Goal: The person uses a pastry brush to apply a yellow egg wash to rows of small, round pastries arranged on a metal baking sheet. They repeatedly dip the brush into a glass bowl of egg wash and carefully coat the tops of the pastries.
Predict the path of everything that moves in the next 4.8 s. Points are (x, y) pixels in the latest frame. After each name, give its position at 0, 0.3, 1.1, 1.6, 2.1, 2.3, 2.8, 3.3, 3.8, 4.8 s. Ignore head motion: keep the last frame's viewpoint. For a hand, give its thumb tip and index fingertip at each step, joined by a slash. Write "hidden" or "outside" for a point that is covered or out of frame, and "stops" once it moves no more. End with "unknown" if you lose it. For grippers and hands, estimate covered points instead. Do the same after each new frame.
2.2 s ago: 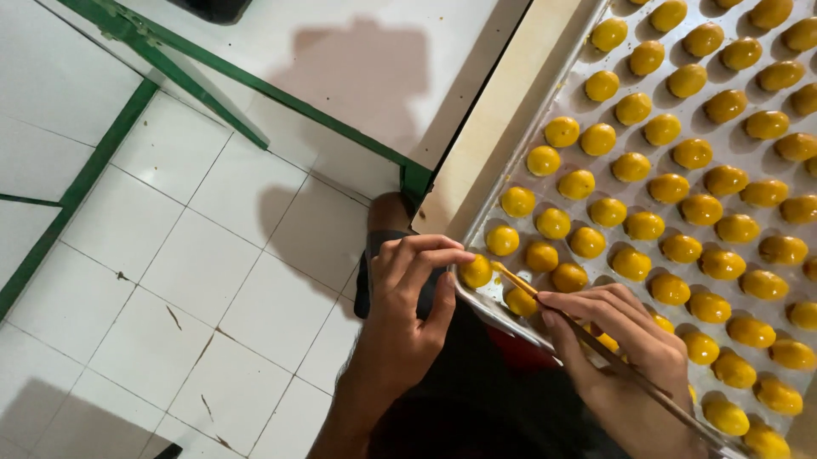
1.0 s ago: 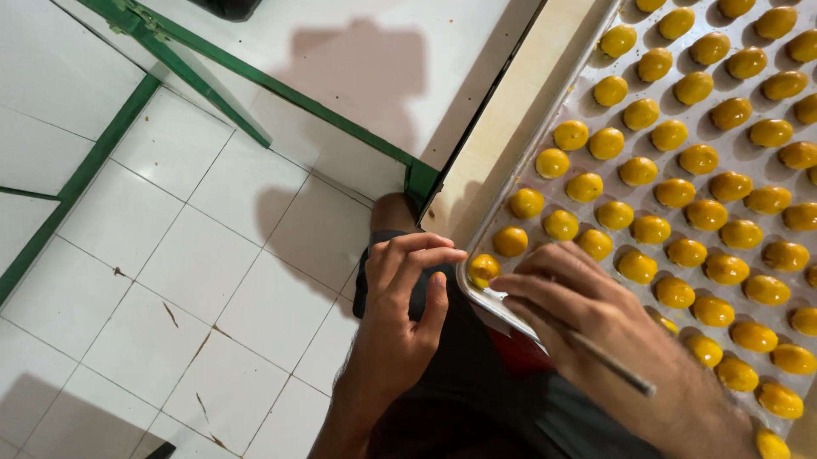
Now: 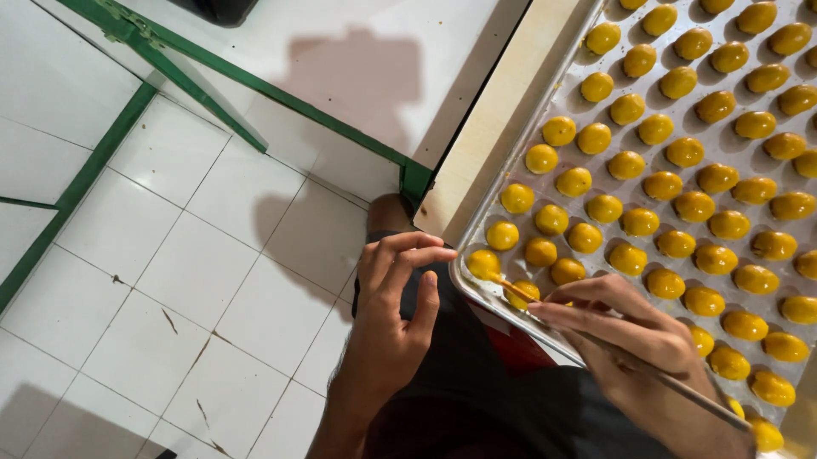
wooden-handled pastry brush: (615, 352) (594, 351) (626, 360) (744, 409) outside outside outside outside outside outside
left hand: (430, 274)/(453, 256) (435, 273)/(456, 257) (460, 272)/(483, 259) (589, 295)/(622, 286) (816, 393)/outside outside outside outside outside outside
right hand: (556, 329)/(531, 313) (544, 329)/(513, 314) (565, 332)/(548, 316) (669, 362)/(680, 348) outside outside outside outside outside outside

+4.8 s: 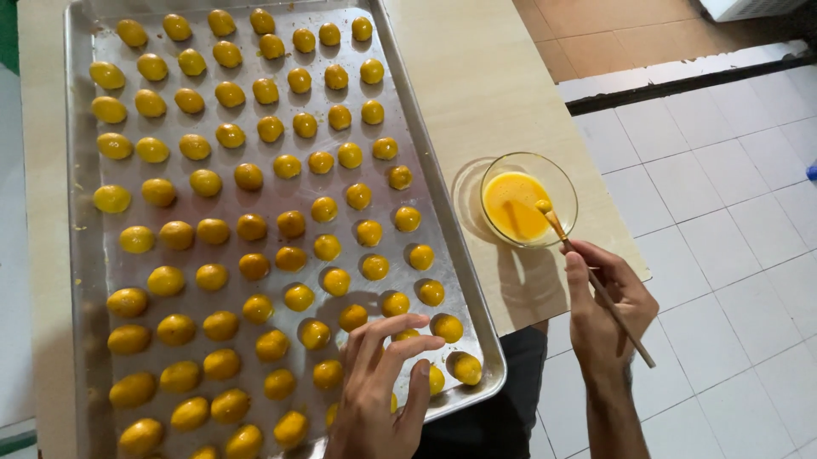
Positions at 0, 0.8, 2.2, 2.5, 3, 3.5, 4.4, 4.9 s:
wooden-handled pastry brush: (596, 283) (582, 283) (515, 311) (420, 341) (443, 349) (276, 440) (304, 423) (306, 437)
left hand: (420, 360)/(440, 344) (251, 393)/(253, 381) outside/(91, 438) outside outside outside outside outside
right hand: (572, 255)/(574, 242) (561, 259)/(562, 243) (502, 300)/(504, 279) (400, 327)/(401, 301) (418, 330)/(424, 308) (236, 433)/(226, 419) (265, 420)/(253, 404) (271, 433)/(249, 424)

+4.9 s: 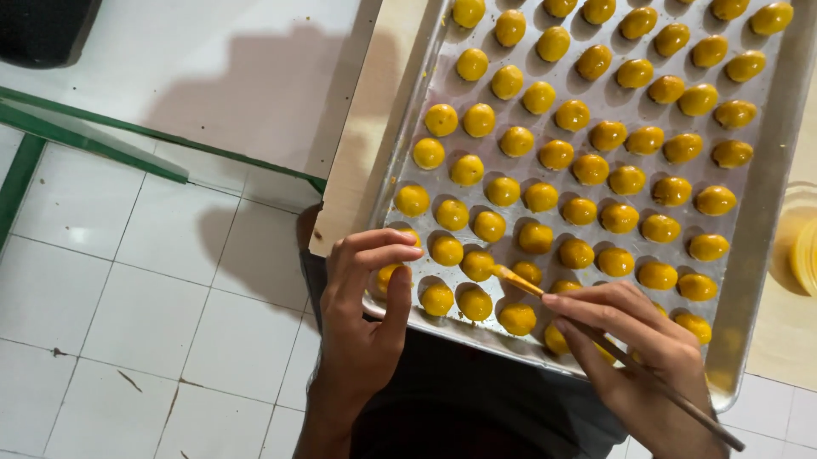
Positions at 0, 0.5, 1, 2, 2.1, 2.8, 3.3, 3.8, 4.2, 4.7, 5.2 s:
wooden-handled pastry brush: (618, 353) (631, 342) (628, 341) (592, 360) (597, 358) (605, 348) (614, 319) (612, 319) (601, 338) (585, 356) (599, 346)
left hand: (402, 268)/(417, 254) (415, 266)/(429, 255) (432, 265)/(450, 255) (430, 263)/(444, 254) (429, 263)/(443, 254) (438, 270)/(454, 262) (438, 268)/(451, 260) stops
right hand: (556, 324)/(545, 304) (557, 309)/(553, 293) (558, 306)/(550, 297) (537, 332)/(526, 315) (546, 335)/(537, 319) (546, 314)/(545, 305) (556, 285)/(550, 281) (545, 290)/(536, 277) (524, 303)/(519, 294) (514, 323)/(505, 309) (536, 329)/(524, 312)

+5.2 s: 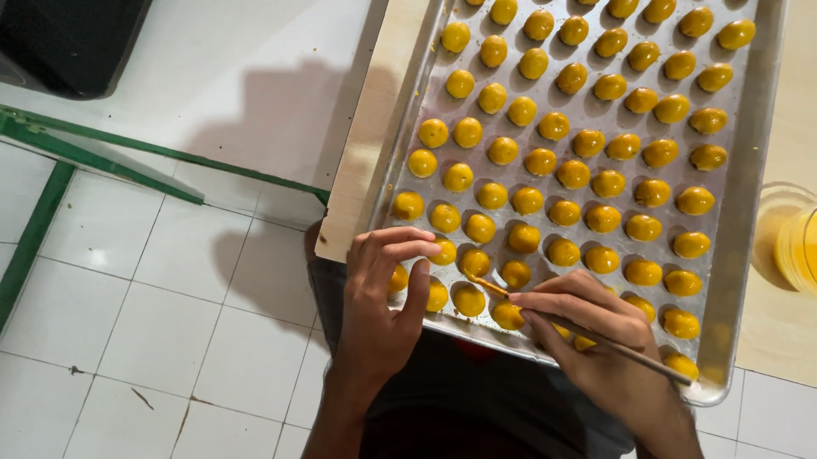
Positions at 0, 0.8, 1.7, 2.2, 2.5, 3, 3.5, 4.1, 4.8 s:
wooden-handled pastry brush: (578, 330) (613, 308) (592, 345) (594, 335) (605, 342) (601, 350) (734, 371) outside outside
left hand: (424, 262)/(436, 254) (426, 260)/(438, 252) (424, 261)/(436, 253) (424, 262)/(437, 253) (426, 264)/(441, 257) (440, 266)/(454, 261) (529, 274)/(550, 272) (741, 328)/(774, 331) (805, 343)/outside
right hand: (521, 317)/(510, 301) (552, 292)/(545, 284) (532, 322)/(524, 313) (534, 310)/(527, 298) (541, 311)/(540, 299) (537, 318)/(543, 309) (671, 324)/(674, 315) outside outside

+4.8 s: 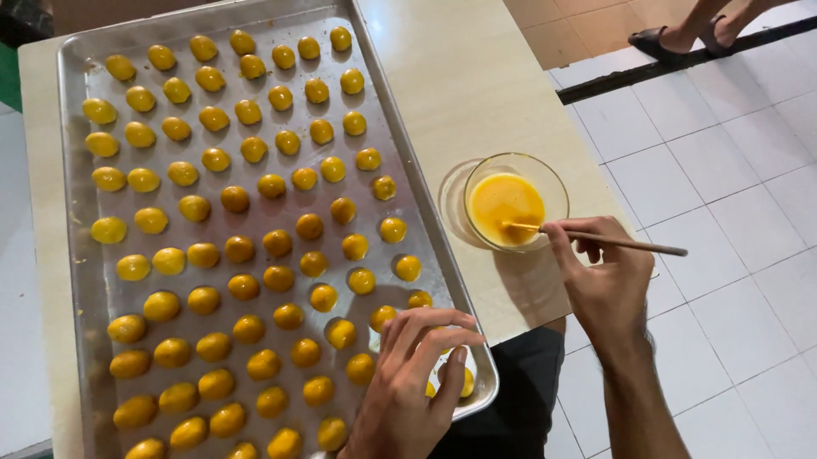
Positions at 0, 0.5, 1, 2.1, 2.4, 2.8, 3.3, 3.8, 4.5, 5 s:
wooden-handled pastry brush: (595, 238) (596, 236) (595, 261) (583, 275) (590, 278) (595, 279) (537, 299) (324, 389) (286, 408) (273, 402)
left hand: (458, 345)/(476, 342) (432, 404)/(449, 401) (420, 430)/(436, 424) (374, 411)/(391, 406) (354, 413)/(373, 401) (350, 413)/(366, 404) (181, 451)/(195, 439) outside outside outside
right hand: (548, 227)/(552, 229) (546, 226)/(551, 226) (553, 244)/(551, 236) (560, 260)/(561, 247) (566, 257)/(570, 246) (574, 256)/(573, 248) (532, 299)/(537, 282) (297, 392)/(294, 377) (261, 408)/(251, 405) (250, 405)/(235, 396)

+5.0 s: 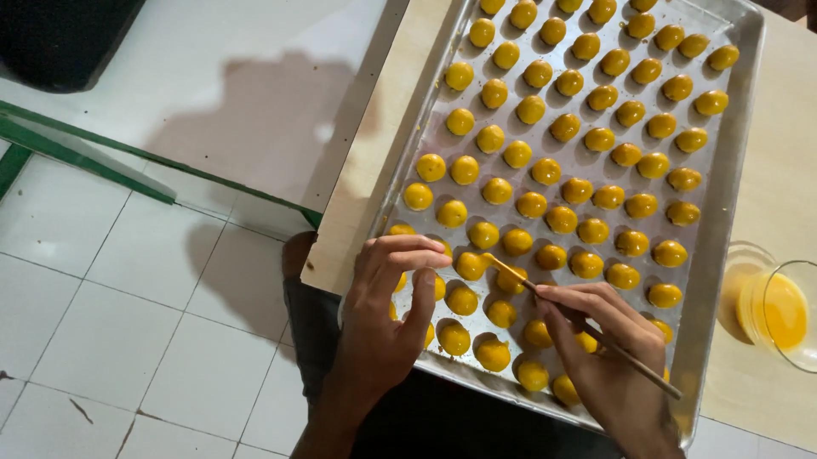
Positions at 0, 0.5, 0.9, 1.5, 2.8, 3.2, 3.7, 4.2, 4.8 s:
wooden-handled pastry brush: (582, 324) (587, 332) (580, 357) (556, 351) (555, 311) (562, 327) (548, 348) (537, 331) (579, 346)
right hand: (540, 308)/(537, 293) (536, 309)/(528, 293) (535, 335)/(528, 320) (524, 330)/(501, 314) (507, 298)/(488, 286) (518, 314)/(493, 296) (508, 340)/(488, 318) (499, 317)/(481, 296) (538, 332)/(527, 320)

